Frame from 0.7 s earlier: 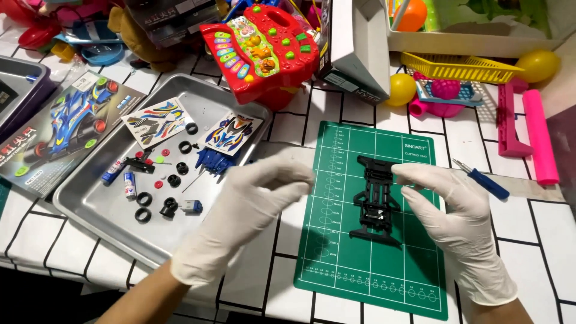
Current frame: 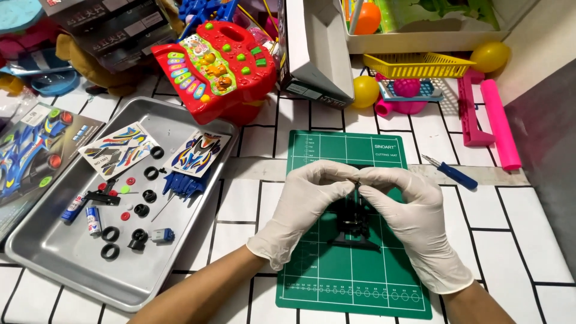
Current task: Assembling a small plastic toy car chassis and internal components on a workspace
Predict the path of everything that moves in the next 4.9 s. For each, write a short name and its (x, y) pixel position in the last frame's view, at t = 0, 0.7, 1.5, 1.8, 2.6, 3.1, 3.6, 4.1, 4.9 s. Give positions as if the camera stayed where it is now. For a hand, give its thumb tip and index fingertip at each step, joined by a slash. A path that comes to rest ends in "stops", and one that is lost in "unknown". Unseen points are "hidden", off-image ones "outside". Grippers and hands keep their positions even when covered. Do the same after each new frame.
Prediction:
left hand: (357, 184)/(357, 167) (342, 197)/(336, 155) (347, 207)/(344, 170) (347, 206)/(346, 178) (348, 205)/(346, 177) (349, 200)/(345, 168) (166, 167)/(173, 160) (150, 186)/(169, 178) (215, 179)/(220, 169)
right hand: (355, 188)/(361, 175) (355, 175)/(349, 170) (359, 182)/(349, 179) (358, 185)/(351, 176) (358, 182)/(355, 172) (362, 177)/(357, 169) (368, 176)/(362, 169) (370, 174)/(364, 168) (376, 172)/(369, 166)

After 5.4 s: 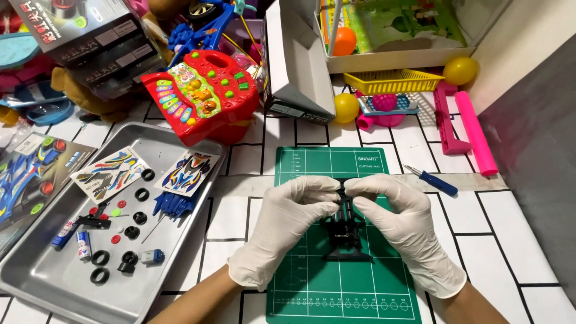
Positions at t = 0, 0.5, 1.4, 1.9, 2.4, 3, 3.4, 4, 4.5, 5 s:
left hand: (343, 209)/(339, 183) (336, 201)/(330, 183) (334, 218)/(327, 171) (336, 221)/(335, 179) (337, 220)/(342, 188) (337, 220)/(344, 190) (336, 222)/(343, 188) (338, 223)/(339, 195) stops
right hand: (350, 197)/(347, 188) (335, 203)/(335, 191) (349, 190)/(342, 176) (355, 197)/(343, 182) (356, 197)/(343, 182) (356, 195)/(341, 181) (353, 194)/(338, 182) (352, 197)/(341, 183) (348, 198)/(342, 185) (360, 178)/(356, 165)

